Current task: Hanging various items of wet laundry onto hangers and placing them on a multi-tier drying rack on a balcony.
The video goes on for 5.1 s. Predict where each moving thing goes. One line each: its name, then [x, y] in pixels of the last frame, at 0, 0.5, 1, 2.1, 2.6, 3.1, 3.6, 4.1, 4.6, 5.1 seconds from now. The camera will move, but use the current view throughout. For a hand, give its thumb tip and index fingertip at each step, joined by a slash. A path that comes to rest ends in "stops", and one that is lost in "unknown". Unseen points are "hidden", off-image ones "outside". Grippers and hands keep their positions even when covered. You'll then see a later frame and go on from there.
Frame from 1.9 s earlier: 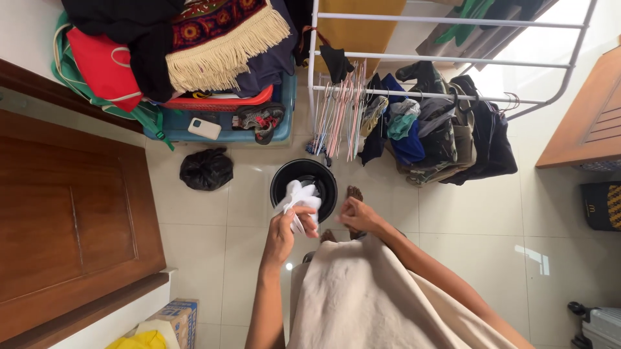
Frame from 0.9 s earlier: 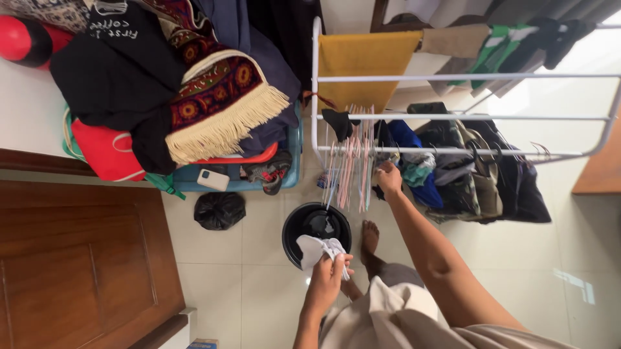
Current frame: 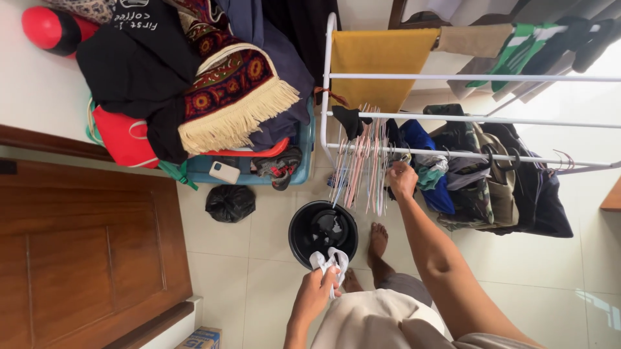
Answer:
small white garment: [331, 264] [338, 273] [330, 276] [351, 329] [333, 334] [335, 325] [306, 345] [302, 291] [304, 236] [316, 248]
thin white wire hanger: hidden hidden [385, 199] [382, 304] [324, 317] [317, 326] [300, 335] [291, 307] [306, 234] [314, 245]
left hand: [333, 267]/[340, 273] [331, 287]/[336, 295] [332, 291]/[335, 304] [338, 318]/[344, 328] [299, 348]/outside outside/[307, 347] [278, 335]/[282, 338] [300, 307]/[298, 301] [324, 252]/[326, 251] [329, 259]/[330, 257]
right hand: [393, 168]/[395, 163] [384, 164]/[387, 163] [395, 177]/[395, 176] [365, 340]/[381, 332] [374, 309]/[372, 300] [380, 287]/[384, 273] [339, 341]/[342, 337] [328, 325]/[328, 322] [356, 203]/[357, 202] [340, 191]/[340, 184]

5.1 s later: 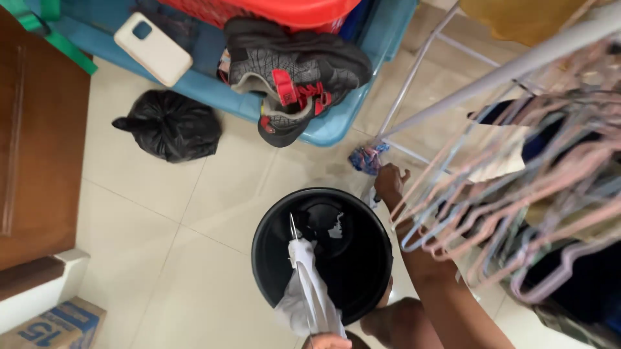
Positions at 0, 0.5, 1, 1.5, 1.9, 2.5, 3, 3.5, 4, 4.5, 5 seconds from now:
small white garment: [309, 296] outside hidden hidden hidden hidden hidden hidden hidden hidden hidden
thin white wire hanger: [306, 286] outside hidden hidden hidden hidden hidden hidden hidden hidden hidden
blue and red star-print underwear: [368, 158] [451, 330] outside hidden hidden hidden hidden hidden outside hidden hidden
left hand: [330, 334]/[332, 325] outside unknown
right hand: [371, 189]/[374, 178] outside unknown

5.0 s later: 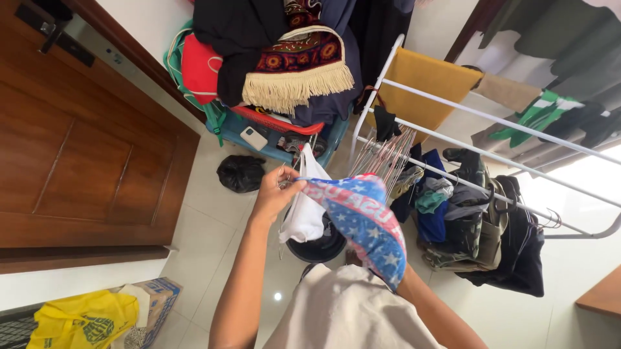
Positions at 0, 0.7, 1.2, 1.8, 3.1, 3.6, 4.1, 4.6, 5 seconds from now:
small white garment: [306, 208] [309, 242] [320, 244] [333, 241] [435, 197] hidden hidden hidden hidden
thin white wire hanger: [293, 194] [320, 196] [312, 209] [334, 225] [444, 213] hidden hidden hidden hidden
blue and red star-print underwear: [362, 218] [340, 192] [320, 191] [340, 222] [456, 221] hidden hidden hidden hidden
bunch of camouflage, khaki and blue clothes on hangers: [456, 210] [456, 210] [456, 210] [456, 210] [502, 184] [536, 214] [543, 198] [523, 221] [547, 230]
dark navy clothes on hangers: [517, 247] [517, 247] [517, 247] [517, 247] [517, 247] [517, 247] [517, 247] [508, 234] [501, 255]
left hand: [304, 183]/[299, 178] [332, 177]/[330, 168] [325, 191]/[333, 181] [337, 222]/[336, 226] [448, 217]/[453, 227] [460, 218]/[456, 232] [501, 219]/[490, 199] [470, 233]/[465, 238] [491, 258]/[487, 262]
right hand: [344, 247]/[338, 216] [320, 223]/[312, 204] [289, 217]/[288, 197] [328, 245]/[328, 237] [441, 204]/[454, 199] [486, 224]/[515, 220] [475, 229]/[486, 224] [524, 227]/[552, 228] [524, 243]/[530, 242]

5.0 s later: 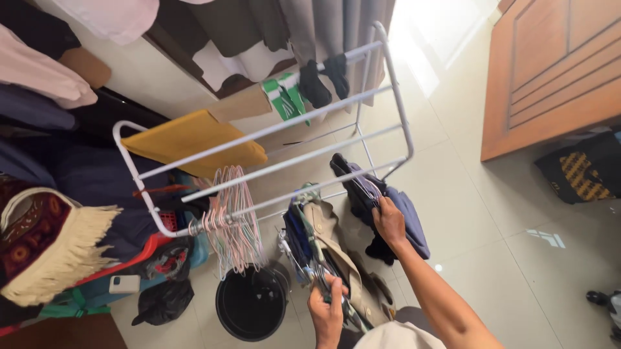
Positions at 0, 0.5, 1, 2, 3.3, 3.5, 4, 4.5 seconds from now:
bunch of camouflage, khaki and blue clothes on hangers: [328, 257] outside outside outside outside outside outside outside
dark navy clothes on hangers: [383, 213] [463, 311] [535, 213] outside outside outside outside outside
left hand: [337, 282]/[339, 285] [505, 343]/[486, 318] outside outside outside outside outside outside
right hand: [376, 210]/[379, 204] [464, 326]/[467, 310] outside outside outside outside outside outside

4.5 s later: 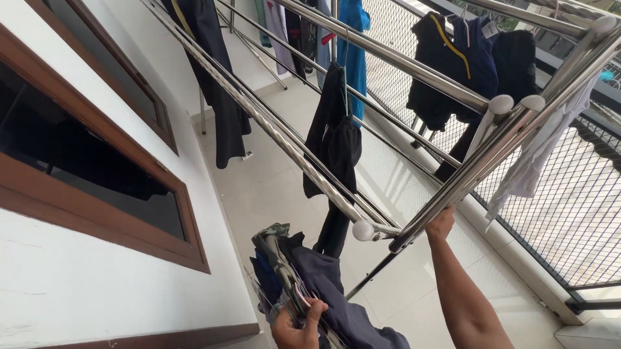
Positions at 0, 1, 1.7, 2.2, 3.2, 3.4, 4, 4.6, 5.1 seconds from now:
bunch of camouflage, khaki and blue clothes on hangers: [306, 291] [259, 202] [250, 150] [232, 122] [270, 134] [283, 142] [282, 136] [280, 156] [301, 138]
dark navy clothes on hangers: [340, 305] [287, 226] [275, 167] [281, 162] [293, 152] [309, 165] [308, 151] [307, 181] [317, 168]
stainless steel drying rack: [369, 107] [321, 52] stops
black trousers on mint green hanger: [335, 155] [335, 155] [289, 90] [240, 58] stops
left hand: [315, 300]/[312, 303] [283, 189]/[282, 194] [260, 139]/[260, 145] [247, 123]/[254, 123] [261, 130]/[280, 125] [276, 136]/[296, 128] [267, 124]/[287, 120] [285, 149]/[293, 141] [315, 122]/[316, 118]
right hand: [428, 206]/[444, 206] [350, 182]/[375, 175] [297, 86]/[300, 76] [244, 47]/[246, 37] [269, 157]/[295, 144] [289, 165]/[307, 155] [287, 165]/[301, 152] [288, 174]/[301, 164] [309, 149]/[320, 144]

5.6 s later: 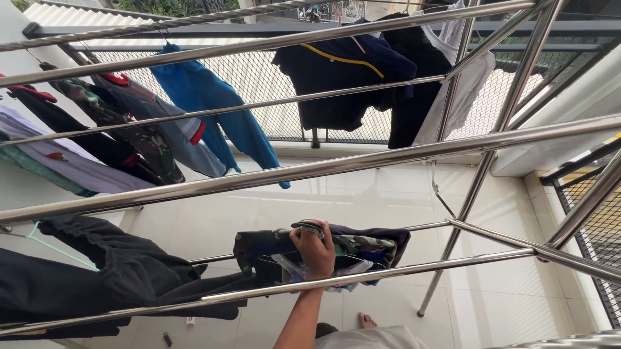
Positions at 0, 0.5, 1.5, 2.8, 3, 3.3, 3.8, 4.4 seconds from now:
bunch of camouflage, khaki and blue clothes on hangers: [322, 255] [315, 269] [296, 251] [247, 270] [228, 273] [229, 274] [222, 264] [222, 264]
dark navy clothes on hangers: [374, 242] [373, 263] [382, 276] [320, 282] [306, 287] [301, 275] [348, 242] [410, 236]
right hand: outside/[453, 329] [366, 265]/[344, 223] [316, 249]/[309, 223] [193, 253]/[208, 228] [206, 218]/[214, 213] [230, 228]/[239, 220] [353, 219]/[349, 196] [479, 205]/[485, 189]

